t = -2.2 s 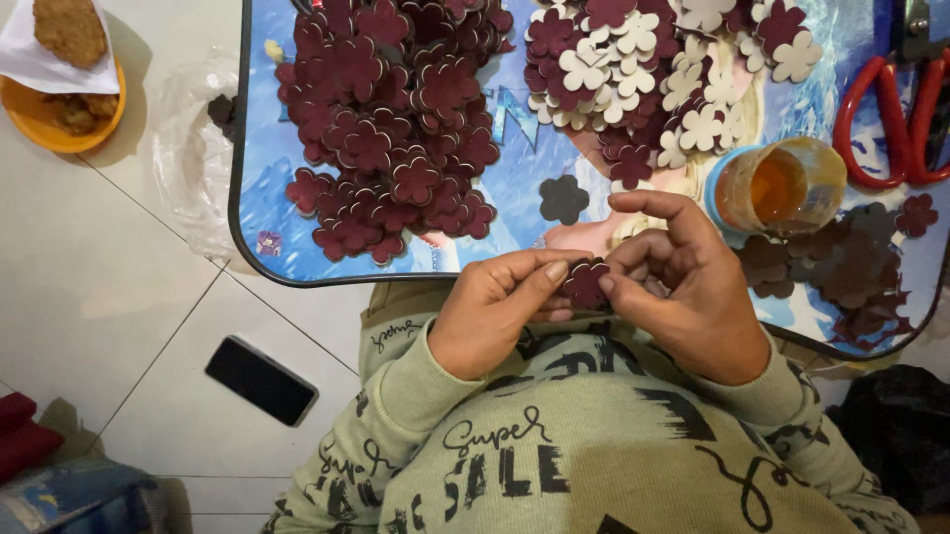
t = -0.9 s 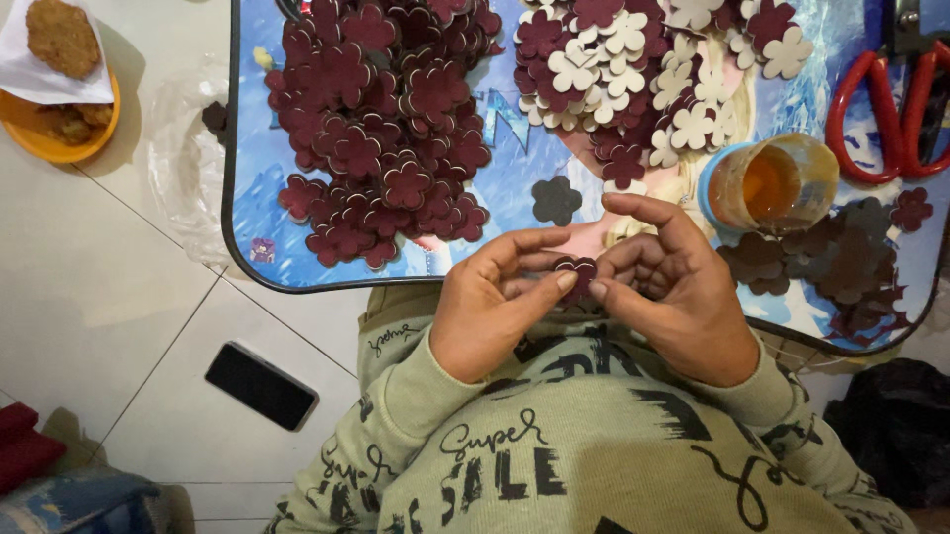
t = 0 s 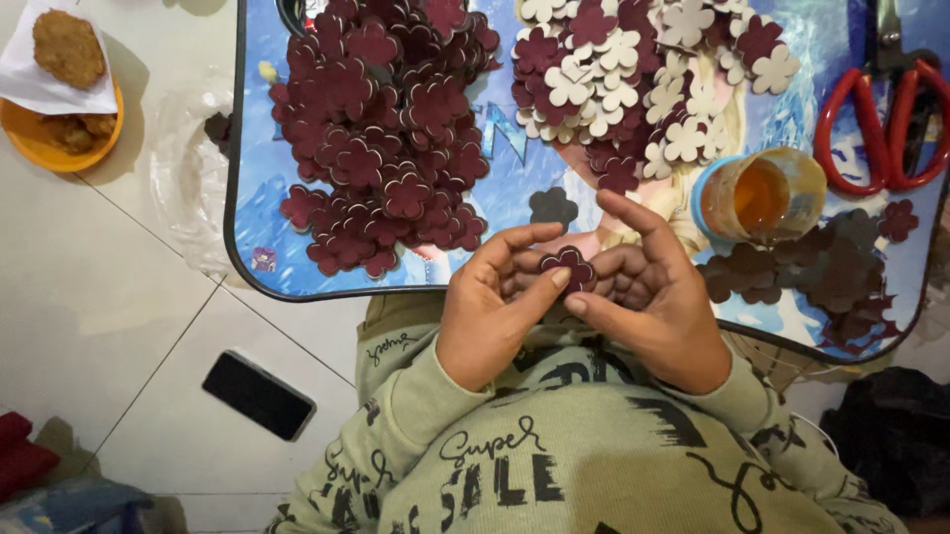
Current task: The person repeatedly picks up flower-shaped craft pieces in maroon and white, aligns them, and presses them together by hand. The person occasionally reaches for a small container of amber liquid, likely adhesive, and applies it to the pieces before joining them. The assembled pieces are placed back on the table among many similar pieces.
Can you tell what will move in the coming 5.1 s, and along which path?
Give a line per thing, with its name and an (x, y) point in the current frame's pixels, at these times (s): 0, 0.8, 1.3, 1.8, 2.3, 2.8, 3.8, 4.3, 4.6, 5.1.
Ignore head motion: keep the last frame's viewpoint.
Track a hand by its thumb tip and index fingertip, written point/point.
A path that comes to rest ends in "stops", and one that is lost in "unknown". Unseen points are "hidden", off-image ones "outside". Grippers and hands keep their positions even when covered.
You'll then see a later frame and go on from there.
layered maroon flower piece: (567, 270) (568, 271) (572, 270) (566, 276) (568, 275) (400, 214) hidden hidden hidden hidden
maroon flower cutout with white back: hidden hidden hidden hidden hidden hidden hidden (641, 188) (636, 223) (627, 245)
left hand: (560, 278)/(555, 227) (566, 288)/(558, 235) (568, 290)/(559, 239) (554, 280)/(544, 234) (556, 281)/(543, 231) (407, 226)/(375, 181) (622, 195)/(630, 144) (619, 194)/(622, 172) (610, 223)/(609, 204) (606, 249)/(597, 183)
right hand: (579, 307)/(608, 200) (591, 284)/(628, 189) (595, 278)/(628, 186) (615, 268)/(643, 182) (580, 303)/(620, 197) (594, 302)/(621, 184) (723, 256)/(774, 218) (704, 239)/(763, 196) (726, 262)/(786, 231) (711, 306)/(724, 274)

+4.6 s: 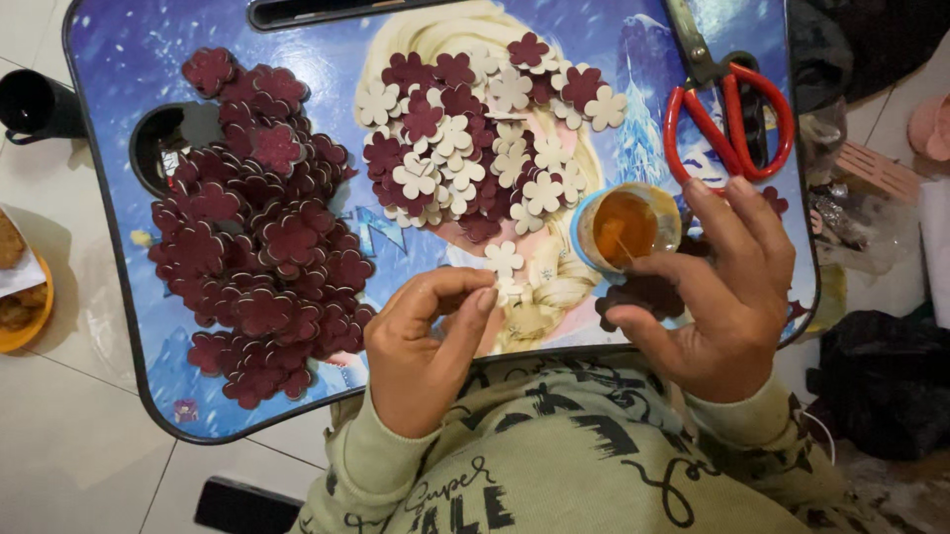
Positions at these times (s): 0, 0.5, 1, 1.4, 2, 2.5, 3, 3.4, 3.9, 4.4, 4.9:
maroon flower cutout with white back: (509, 289) (512, 307) (504, 321) (497, 322) (488, 347) (524, 324) (513, 323) (471, 338) (466, 345) stops
dark flower cutout: (449, 282) (449, 282) (449, 282) (449, 282) (449, 282) (454, 303) (456, 326) (461, 326) (470, 341) stops
left hand: (485, 295)/(479, 277) (492, 318)/(472, 254) (479, 335)/(467, 260) (473, 332)/(450, 253) (465, 341)/(460, 285) (469, 366)/(460, 316) (423, 325)/(434, 302) (425, 342)/(419, 276) (437, 348)/(422, 275) (436, 350)/(418, 272) (452, 355)/(414, 271)
right hand: (603, 303)/(651, 259) (588, 360)/(592, 325) (551, 335)/(511, 322) (538, 329)/(502, 314) (504, 336)/(505, 309) (551, 321)/(553, 284) (544, 322)/(541, 269) (498, 336)/(482, 272) (490, 337)/(462, 278) (485, 340)/(458, 284) (490, 337)/(467, 277)

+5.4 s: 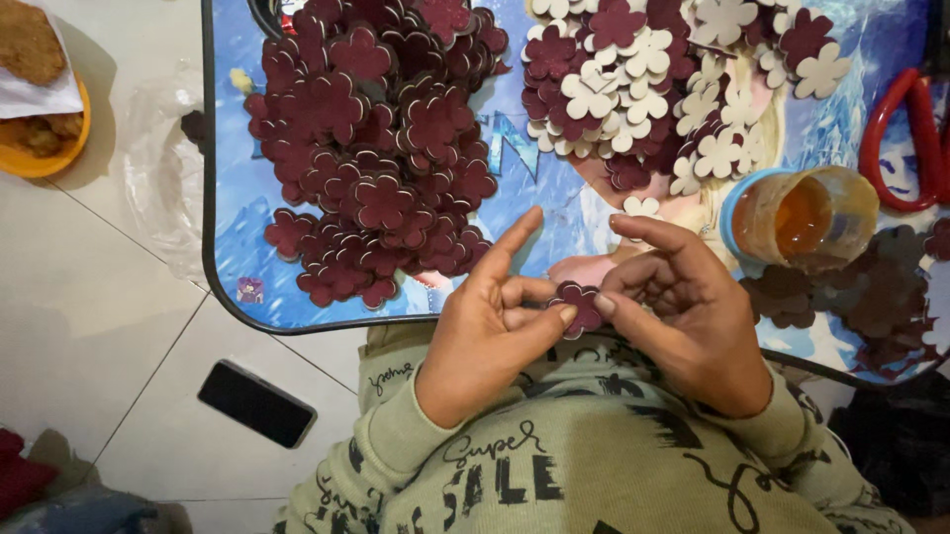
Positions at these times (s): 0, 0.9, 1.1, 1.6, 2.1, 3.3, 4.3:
maroon flower cutout with white back: (577, 309) (578, 308) (578, 309) (576, 306) (575, 302) (599, 301) (597, 306)
dark flower cutout: (577, 306) (578, 306) (578, 306) (576, 303) (575, 299) (598, 297) (597, 302)
left hand: (563, 318)/(529, 217) (561, 316)/(530, 215) (564, 316)/(533, 214) (562, 320)/(529, 213) (560, 314)/(527, 210) (584, 311)/(540, 219) (590, 315)/(563, 237)
right hand: (607, 306)/(620, 224) (607, 308)/(616, 225) (605, 307)/(614, 224) (603, 303)/(614, 223) (608, 305)/(622, 217) (622, 309)/(661, 213) (621, 310)/(656, 212)

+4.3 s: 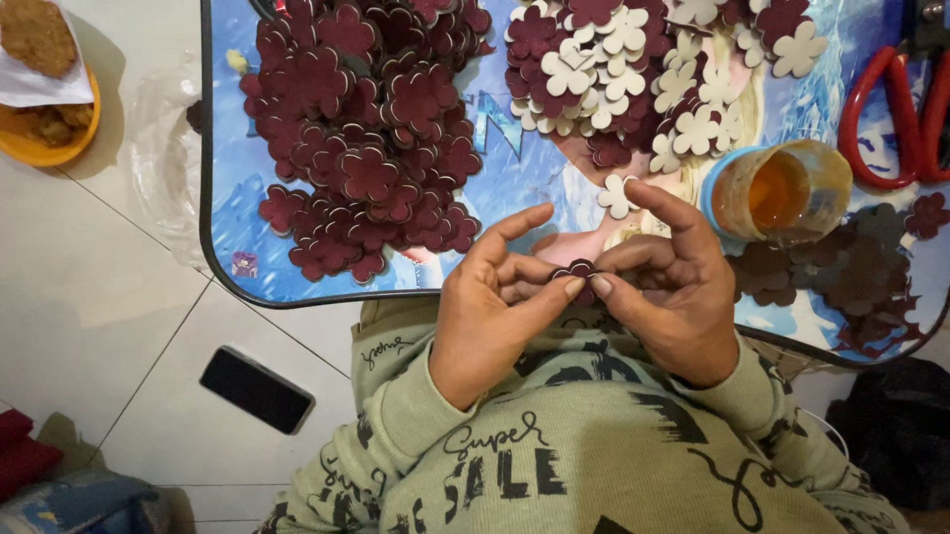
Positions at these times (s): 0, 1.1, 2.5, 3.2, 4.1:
maroon flower cutout with white back: (579, 279) (575, 279) (321, 217) hidden hidden
clear plastic bag: (166, 166) (166, 166) (166, 166) (166, 166) (226, 289)
bunch of dark flower cutouts: (194, 116) (194, 116) (194, 116) (194, 116) (217, 240)
left hand: (570, 286)/(546, 213) (567, 282)/(541, 208) (341, 207)/(269, 175) (214, 132)/(189, 117) (259, 222)/(204, 233)
right hand: (602, 283)/(636, 186) (596, 273)/(621, 185) (604, 302)/(662, 169) (616, 271)/(668, 173) (641, 269)/(694, 177)

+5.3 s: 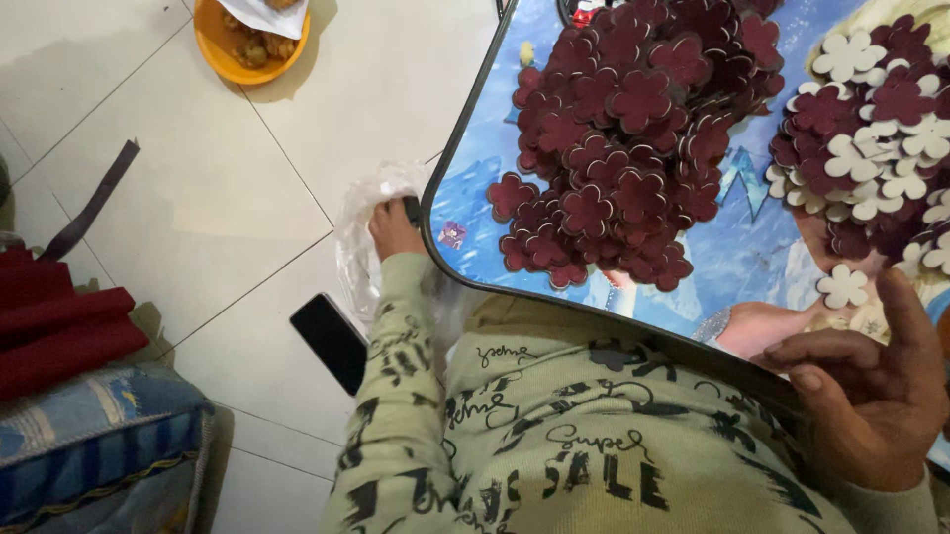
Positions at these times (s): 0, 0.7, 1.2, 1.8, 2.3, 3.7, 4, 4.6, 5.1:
clear plastic bag: (389, 249) (392, 245) (397, 265) (402, 264) (398, 265) (387, 263) (408, 263) (482, 306) (482, 306)
bunch of dark flower cutouts: (410, 211) (422, 259) (418, 259) (414, 259) (415, 267) (393, 271) (399, 272) (435, 226) outside
left hand: (422, 192)/(397, 172) (437, 260)/(422, 232) (446, 268)/(453, 234) (434, 264)/(420, 233) (427, 268)/(418, 257) (386, 282)/(386, 275) (397, 275)/(389, 266) (435, 220)/(425, 201) (901, 118)/(940, 70)
right hand: (801, 365)/(890, 300) (815, 364)/(801, 360) (813, 361)/(887, 282) (806, 366)/(878, 304) (804, 361)/(873, 297) (792, 364)/(867, 287) (791, 367)/(865, 290) (786, 384)/(860, 298) (775, 406)/(842, 316)

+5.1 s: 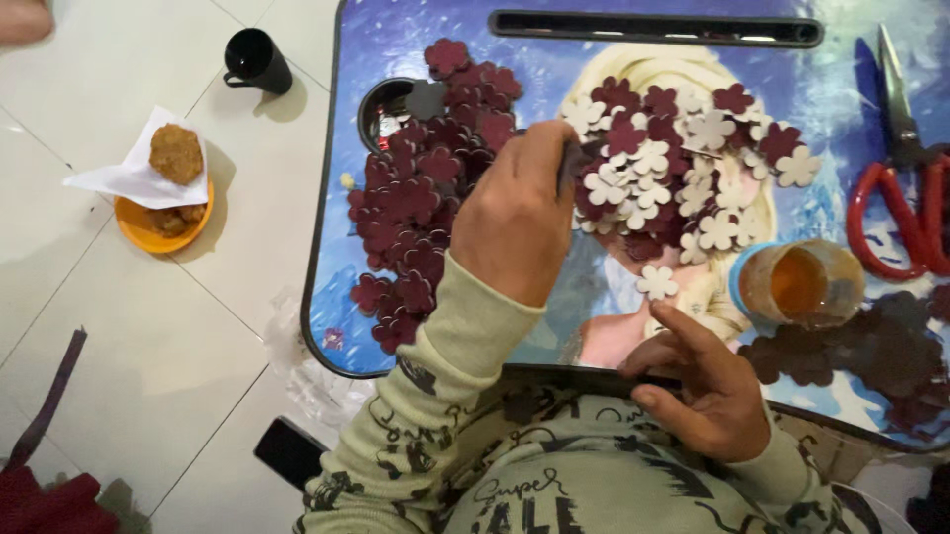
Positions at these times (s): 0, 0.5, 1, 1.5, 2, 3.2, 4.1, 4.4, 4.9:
bunch of dark flower cutouts: (568, 163) (612, 251) (572, 233) stops
dark flower cutout: hidden hidden (633, 323) (644, 342) (625, 327) (575, 312) hidden hidden hidden
dark flower cutout: hidden hidden hidden hidden (652, 343) (633, 361) hidden hidden hidden
left hand: (578, 162)/(568, 133) (625, 297)/(653, 252) (595, 283)/(585, 180) (641, 358)/(640, 314) (619, 328)/(616, 315) (564, 304)/(561, 299) (629, 302)/(633, 275) (676, 292)/(682, 251) (677, 290)/(678, 267)
right hand: (644, 396)/(659, 303) (709, 397)/(764, 310) (700, 398)/(748, 307) (723, 390)/(800, 314) (667, 366)/(754, 280) (655, 381)/(687, 342) (744, 332)/(802, 308) (756, 331)/(822, 294) (741, 323)/(800, 281)

